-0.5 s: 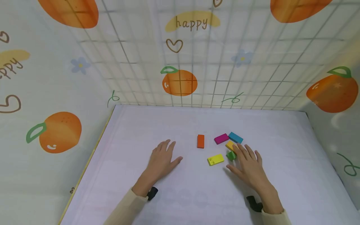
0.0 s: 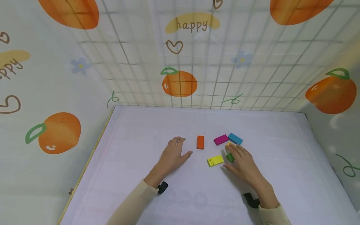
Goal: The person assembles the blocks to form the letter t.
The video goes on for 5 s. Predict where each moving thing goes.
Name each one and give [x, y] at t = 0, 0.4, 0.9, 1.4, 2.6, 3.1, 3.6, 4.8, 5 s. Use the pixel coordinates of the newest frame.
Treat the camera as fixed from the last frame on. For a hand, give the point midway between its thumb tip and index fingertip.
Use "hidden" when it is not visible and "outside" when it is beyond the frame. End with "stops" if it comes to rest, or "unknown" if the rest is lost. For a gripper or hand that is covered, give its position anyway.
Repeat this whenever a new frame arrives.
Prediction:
orange-red rectangular block: [200, 142] [200, 142] [200, 142] [200, 142] [201, 143] [200, 144] [194, 145] [174, 147] [172, 147]
bright yellow block: [215, 161] [215, 161] [215, 161] [215, 161] [215, 161] [215, 160] [215, 158] [206, 154] [205, 153]
left hand: [187, 145] [194, 143] [199, 143] [200, 144] [198, 145] [196, 146] [190, 147] [170, 147] [169, 147]
right hand: [224, 156] [221, 157] [217, 157] [216, 159] [215, 161] [216, 160] [215, 158] [207, 154] [205, 154]

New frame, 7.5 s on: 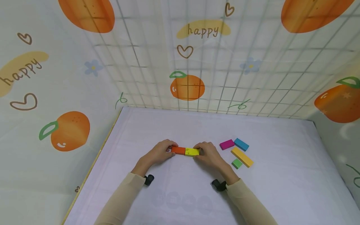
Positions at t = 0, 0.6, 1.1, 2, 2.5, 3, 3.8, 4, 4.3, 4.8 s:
right hand: [193, 153] [192, 153] [192, 153] [197, 150] [205, 150] [215, 149] [230, 145] [231, 144] [228, 144] [227, 144]

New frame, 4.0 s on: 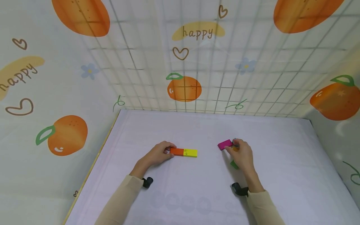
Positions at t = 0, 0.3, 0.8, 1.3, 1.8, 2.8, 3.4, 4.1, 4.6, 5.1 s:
magenta block: [225, 144] [225, 144] [225, 144] [224, 144] [220, 144] [208, 142] [198, 140] [188, 140] [186, 141] [185, 142]
right hand: [228, 144] [226, 144] [225, 145] [224, 145] [220, 144] [207, 142] [198, 141] [187, 140] [185, 141] [184, 142]

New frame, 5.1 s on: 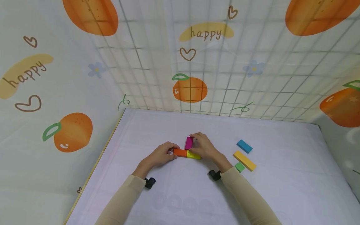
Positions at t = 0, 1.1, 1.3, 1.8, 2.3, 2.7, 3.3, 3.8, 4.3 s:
right hand: [188, 143] [188, 143] [188, 143] [191, 143] [203, 145] [216, 150] [233, 154] [244, 158] [244, 160]

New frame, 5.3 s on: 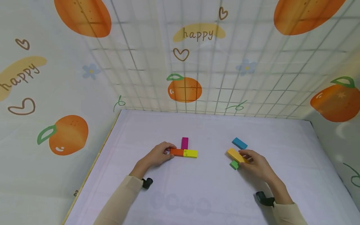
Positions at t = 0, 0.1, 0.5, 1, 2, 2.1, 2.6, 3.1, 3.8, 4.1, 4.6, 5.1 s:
long amber-yellow block: [238, 157] [236, 158] [229, 159] [221, 161] [201, 166] [198, 167] [192, 168] [189, 167] [189, 168] [188, 169] [188, 169] [185, 169]
right hand: [238, 157] [236, 157] [230, 159] [222, 161] [201, 166] [198, 167] [192, 169] [188, 169] [191, 173] [192, 174] [190, 174] [186, 176]

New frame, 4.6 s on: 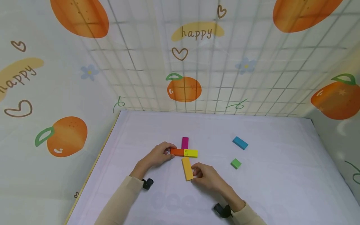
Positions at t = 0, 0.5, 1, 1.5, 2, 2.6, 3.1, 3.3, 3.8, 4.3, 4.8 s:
right hand: [190, 175] [186, 176] [183, 176] [183, 174] [183, 174] [187, 172] [202, 167] [209, 164] [227, 161] [235, 161] [236, 163]

